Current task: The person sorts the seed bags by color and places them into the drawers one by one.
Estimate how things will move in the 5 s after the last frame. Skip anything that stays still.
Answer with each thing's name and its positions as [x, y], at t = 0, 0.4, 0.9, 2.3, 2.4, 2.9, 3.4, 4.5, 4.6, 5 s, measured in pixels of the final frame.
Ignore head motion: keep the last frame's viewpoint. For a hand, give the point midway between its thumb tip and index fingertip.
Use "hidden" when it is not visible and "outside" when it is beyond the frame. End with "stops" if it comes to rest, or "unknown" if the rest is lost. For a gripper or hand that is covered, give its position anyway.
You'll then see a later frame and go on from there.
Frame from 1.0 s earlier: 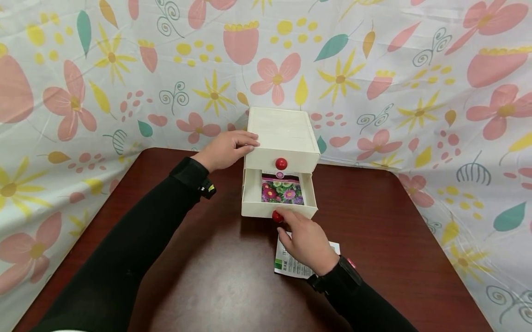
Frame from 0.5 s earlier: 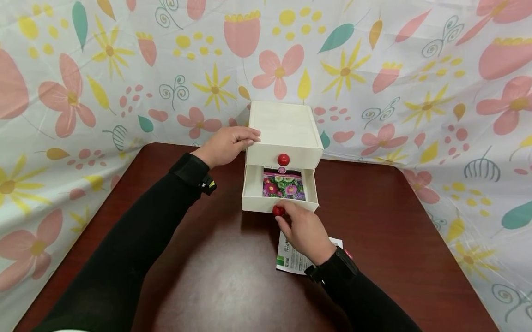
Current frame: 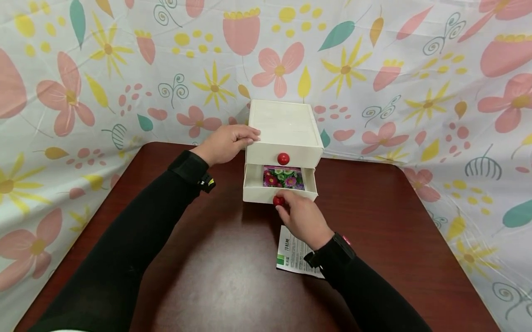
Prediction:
cream drawer with red knob: [280, 187] [280, 182] [279, 177] stops
right hand: [284, 203] [285, 194] [284, 186] [293, 184] [297, 188] [307, 208] [298, 205] [279, 195] stops

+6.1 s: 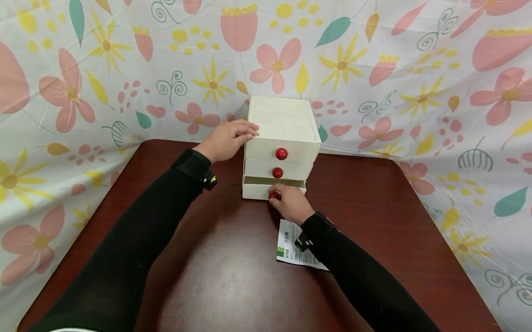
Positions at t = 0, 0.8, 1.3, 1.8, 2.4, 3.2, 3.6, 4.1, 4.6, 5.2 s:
cream drawer with red knob: [274, 188] [274, 193] [274, 194] [274, 196] stops
left hand: [263, 136] [263, 136] [263, 136] [263, 136] [262, 137] [262, 136] [259, 135] [229, 188] [265, 246] [282, 249]
right hand: [278, 197] [279, 205] [277, 208] [277, 212] [277, 220] [294, 219] [335, 224] [354, 237] [354, 243] [346, 243]

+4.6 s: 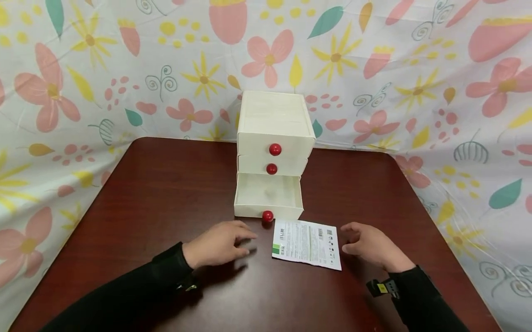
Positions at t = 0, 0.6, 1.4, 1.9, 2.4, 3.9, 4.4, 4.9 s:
seed bag with multicolored flowers and white back: [306, 243] [306, 243] [295, 254] [286, 247] [279, 244] [271, 249] [275, 242] [280, 226]
left hand: [261, 245] [278, 247] [285, 258] [263, 251] [272, 254] [280, 250] [280, 245] [276, 229]
right hand: [350, 239] [343, 239] [319, 246] [326, 241] [306, 243] [289, 248] [294, 241] [307, 228]

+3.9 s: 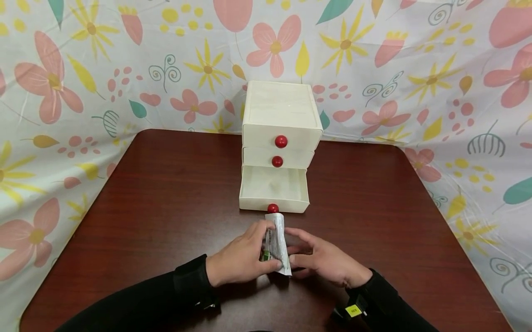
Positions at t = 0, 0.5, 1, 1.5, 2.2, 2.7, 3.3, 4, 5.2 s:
seed bag with multicolored flowers and white back: [277, 243] [280, 238] [285, 222] [293, 205] [299, 190] [278, 192] [272, 209] [267, 196] [268, 182]
left hand: [286, 245] [286, 240] [282, 224] [278, 209] [258, 184] [237, 169] [227, 168] unknown
right hand: [294, 243] [300, 236] [313, 224] [334, 204] [338, 194] [320, 201] [299, 217] [288, 207] [283, 202]

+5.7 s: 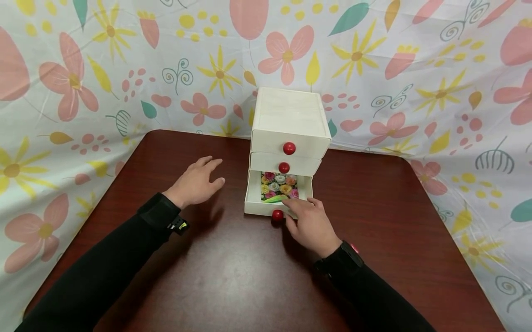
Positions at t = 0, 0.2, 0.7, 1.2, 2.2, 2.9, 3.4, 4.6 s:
cream drawer with red knob: [278, 196] [278, 196] [278, 196] [278, 196] [280, 198] [281, 191] [282, 186] [280, 182]
left hand: [229, 170] [230, 164] [239, 128] [261, 126] [267, 131] stops
right hand: [292, 210] [293, 212] [289, 220] [287, 226] [286, 222] [287, 210] [289, 202] [286, 192]

